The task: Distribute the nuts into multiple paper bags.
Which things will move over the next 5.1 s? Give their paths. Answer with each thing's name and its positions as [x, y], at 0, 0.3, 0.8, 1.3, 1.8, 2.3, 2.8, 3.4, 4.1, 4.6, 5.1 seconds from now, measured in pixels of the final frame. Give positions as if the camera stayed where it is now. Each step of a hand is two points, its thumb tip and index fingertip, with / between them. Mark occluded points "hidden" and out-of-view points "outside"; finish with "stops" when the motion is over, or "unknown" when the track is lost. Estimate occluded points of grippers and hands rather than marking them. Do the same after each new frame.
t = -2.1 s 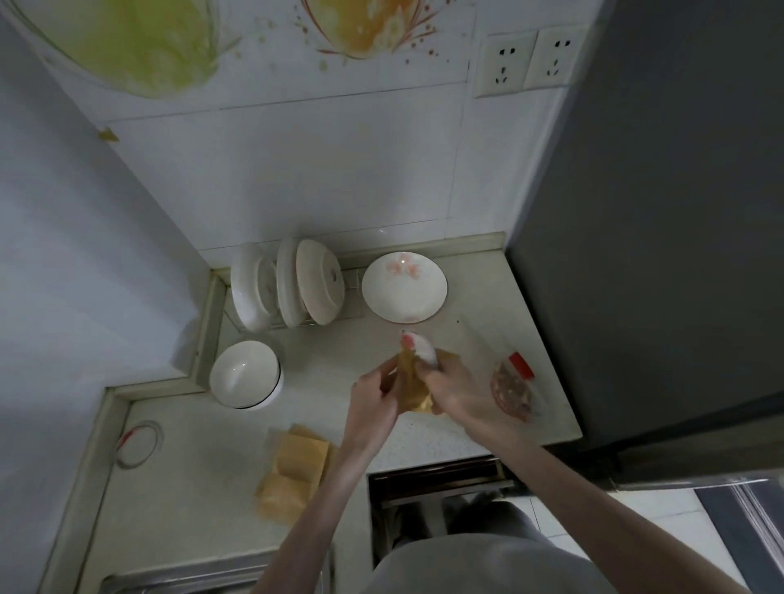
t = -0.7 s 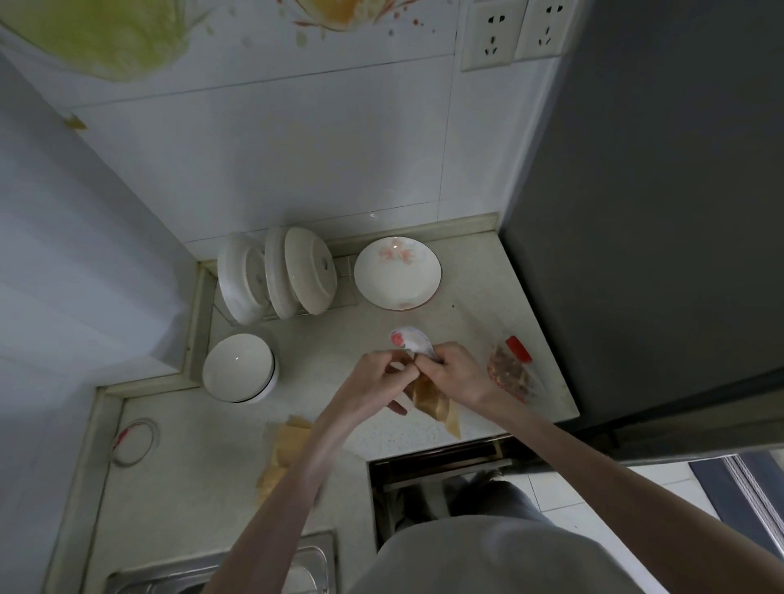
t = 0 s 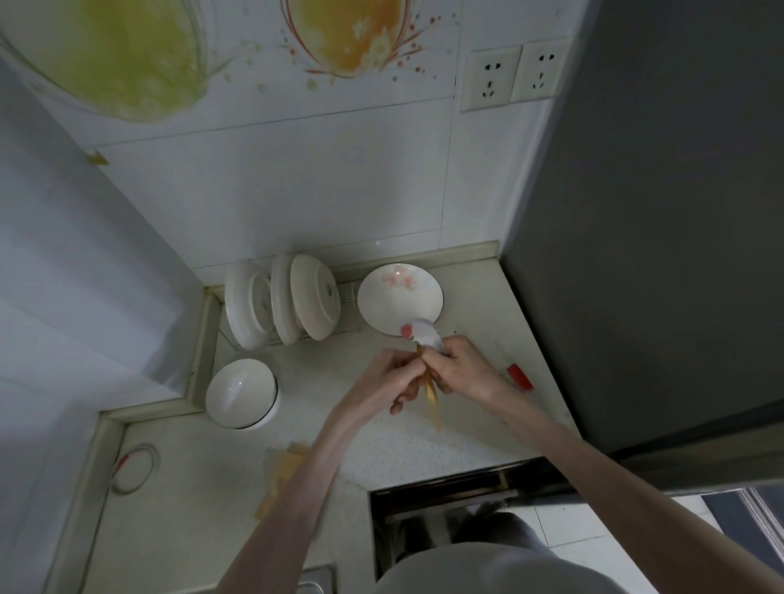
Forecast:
brown paper bag: [430, 388] [429, 387] [429, 365] [417, 352] [417, 343] [431, 339] [441, 322] [465, 357] [495, 360] [493, 355] [489, 354]
white spoon with red pattern: [424, 334] [423, 335] [422, 331] [417, 331] [426, 315] [438, 304] [459, 295] [546, 350] [531, 356] [548, 353] [525, 352]
clear plastic bag of nuts: [518, 381] [518, 381] [518, 381] [518, 381] [518, 381] [518, 381] [518, 381] [518, 381] [526, 367] stops
left hand: [430, 363]/[418, 384] [430, 366]/[420, 383] [425, 350]/[418, 361] [414, 344]/[425, 309] [409, 333]/[428, 315] [458, 347]/[440, 306] [476, 330]/[453, 290] [483, 368]/[482, 352] [523, 361]/[513, 362] [514, 364]/[504, 353] [510, 359]/[493, 342]
right hand: [423, 353]/[435, 372] [421, 351]/[439, 368] [426, 342]/[444, 357] [427, 340]/[448, 354] [427, 332]/[447, 346] [440, 320]/[455, 340] [463, 313]/[467, 331] [543, 366]/[558, 382] [516, 382]/[529, 385] [522, 368]/[537, 380] [510, 362]/[515, 379]

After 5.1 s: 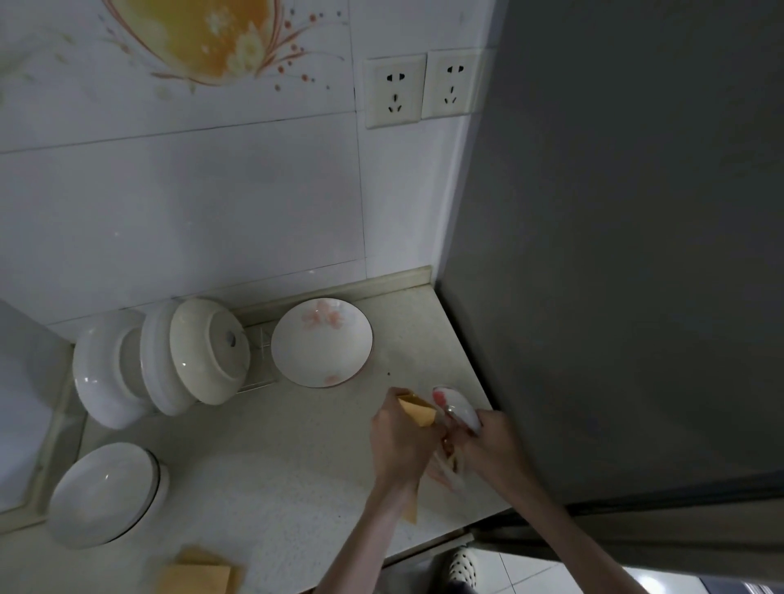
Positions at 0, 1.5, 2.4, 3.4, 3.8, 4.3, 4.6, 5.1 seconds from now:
brown paper bag: [418, 414] [370, 423] [361, 462] [270, 477] [255, 493] [254, 504] [242, 507] [232, 500]
white spoon with red pattern: [458, 408] hidden hidden [358, 468] [333, 486] [328, 487] [323, 490] [338, 487]
clear plastic bag of nuts: [448, 459] [385, 484] [405, 461] [334, 475] [305, 489] [300, 497] stops
left hand: [442, 418]/[422, 397] [391, 439]/[378, 402] [389, 476]/[371, 457] [301, 478]/[283, 469] [287, 489]/[265, 481] [287, 503]/[265, 489] [273, 505]/[250, 492] [261, 499]/[237, 488]
right hand: [442, 422]/[449, 443] [399, 433]/[404, 442] [456, 439]/[455, 442] [377, 476]/[386, 467] [352, 487]/[354, 486] [349, 470]/[345, 475] [356, 479]/[339, 479] [377, 484]/[368, 474]

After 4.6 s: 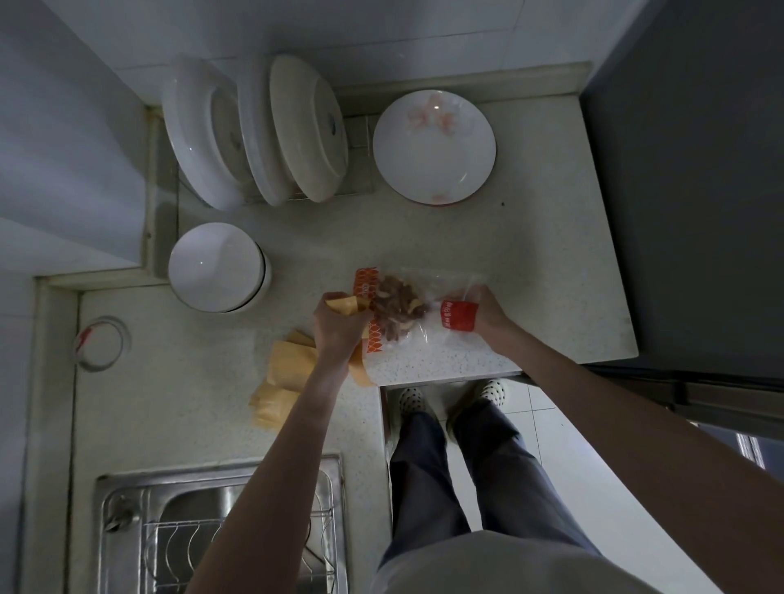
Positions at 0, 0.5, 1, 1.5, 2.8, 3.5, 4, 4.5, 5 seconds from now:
brown paper bag: [344, 307] [334, 300] [336, 301] [340, 301] [478, 272] [465, 262] [435, 258] [424, 252] [385, 288]
white spoon with red pattern: [426, 309] [436, 309] [476, 304] [508, 306] [532, 249] [537, 245] [574, 226] [590, 256] [552, 300]
clear plastic bag of nuts: [410, 310] [412, 306] [416, 305] [422, 306] [461, 398] stops
left hand: [374, 312]/[351, 296] [361, 304]/[337, 290] [363, 306]/[340, 293] [369, 304]/[341, 290] [503, 285]/[487, 226] [504, 285]/[475, 218] [470, 272]/[435, 221] [456, 268]/[427, 216] [413, 302]/[384, 262]
right hand: [461, 305]/[445, 302] [478, 313]/[467, 303] [504, 302]/[495, 304] [537, 308]/[530, 308] [600, 224]/[582, 246] [601, 201]/[603, 235] [647, 200]/[627, 217] [650, 232]/[632, 241] [596, 289]/[583, 305]

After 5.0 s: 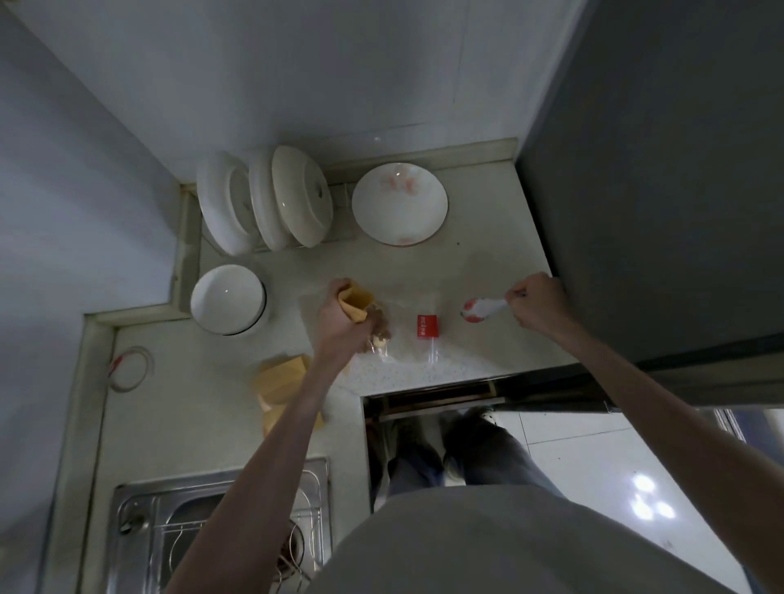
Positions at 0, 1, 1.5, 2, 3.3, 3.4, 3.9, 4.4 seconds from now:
brown paper bag: [355, 304] [333, 334] [341, 337] [344, 336] [340, 338] [340, 338] [338, 338] [342, 346]
white spoon with red pattern: [485, 307] [445, 324] [414, 327] [401, 329] [403, 339] [405, 339] [408, 342] [397, 337]
clear plastic bag of nuts: [392, 333] [375, 317] [372, 316] [364, 312] [365, 306] [368, 306] stops
left hand: [377, 314]/[355, 284] [352, 346]/[335, 325] [359, 348]/[347, 327] [358, 349]/[349, 330] [359, 350]/[348, 333] [360, 350]/[349, 335] stops
right hand: [515, 296]/[509, 310] [468, 317]/[466, 331] [438, 315]/[441, 325] [424, 320]/[426, 334] [429, 337]/[419, 333] [430, 339]/[421, 334] [441, 344]/[429, 336] [417, 339]/[405, 341]

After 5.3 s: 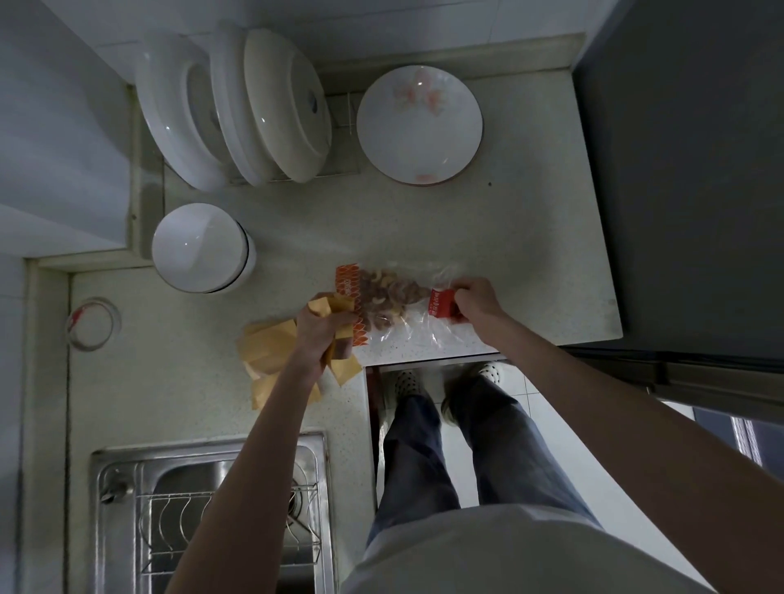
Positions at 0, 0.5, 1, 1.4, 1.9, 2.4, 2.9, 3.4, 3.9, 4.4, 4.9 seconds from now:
brown paper bag: [337, 333] [328, 322] [327, 301] [390, 265] [418, 247] [376, 250] [375, 247] [333, 308] [346, 306] [352, 307] [356, 311]
white spoon with red pattern: [416, 295] [454, 286] [484, 274] [477, 237] [467, 227] [476, 206] [508, 253] [476, 291] [425, 310] [408, 308] [400, 297]
clear plastic bag of nuts: [392, 304] [386, 290] [399, 281] [360, 376] [360, 376] [360, 376] [360, 376] [360, 376] [350, 336] [324, 330] [309, 317]
left hand: [358, 318]/[347, 304] [348, 313]/[335, 299] [354, 310]/[330, 292] [412, 290]/[385, 236] [439, 271]/[420, 212] [402, 271]/[370, 221] [399, 271]/[372, 213] [349, 320]/[330, 292] [369, 317]/[345, 295] [367, 317]/[351, 293] [381, 319]/[360, 297]
right hand: [452, 300]/[442, 285] [475, 282]/[466, 278] [515, 275]/[509, 271] [524, 223]/[509, 237] [519, 198]/[556, 230] [535, 184]/[583, 215] [552, 233]/[546, 268] [503, 283]/[507, 304] [456, 292]/[453, 307] [435, 292]/[434, 307] [422, 293]/[418, 312]

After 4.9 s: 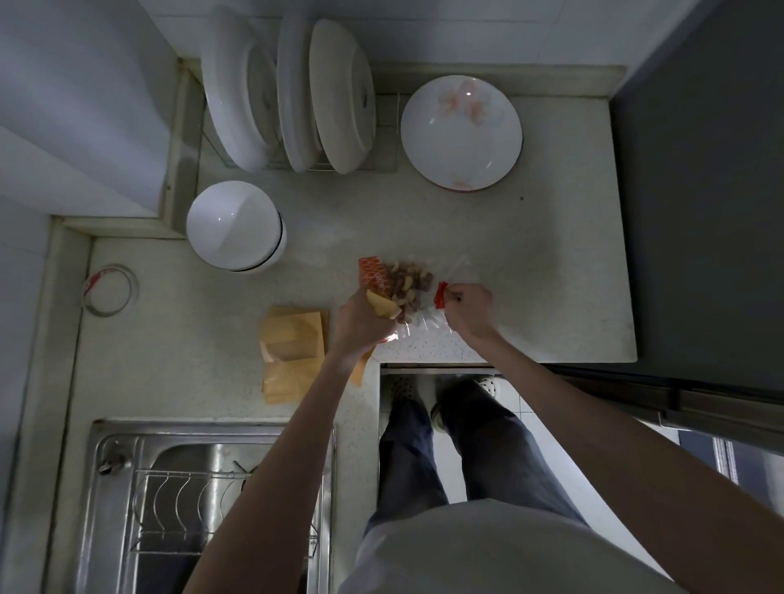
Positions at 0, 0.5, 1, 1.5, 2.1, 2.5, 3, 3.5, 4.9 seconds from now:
brown paper bag: [381, 306] [376, 303] [369, 299] [371, 299] [368, 302] [371, 302] [375, 300] [367, 303] [396, 282]
white spoon with red pattern: [425, 298] [428, 300] [434, 302] [435, 297] [439, 293] [449, 287] [421, 283] [435, 290] [519, 255]
clear plastic bag of nuts: [407, 290] [416, 284] [428, 288] [427, 289] [422, 289] [423, 287] [410, 281] [415, 287] [444, 295]
left hand: [405, 317]/[385, 293] [393, 320]/[380, 297] [394, 313]/[386, 306] [392, 320]/[383, 299] [391, 319]/[377, 292] [393, 317]/[381, 292] [408, 314]/[392, 289] [390, 317]/[378, 290] [425, 292]/[395, 253]
right hand: [448, 296]/[441, 315] [455, 311]/[442, 300] [469, 314]/[455, 298] [466, 306]/[454, 295] [478, 305]/[461, 289] [491, 284]/[481, 298] [446, 292]/[433, 292] [467, 300]/[455, 286] [567, 256]/[551, 257]

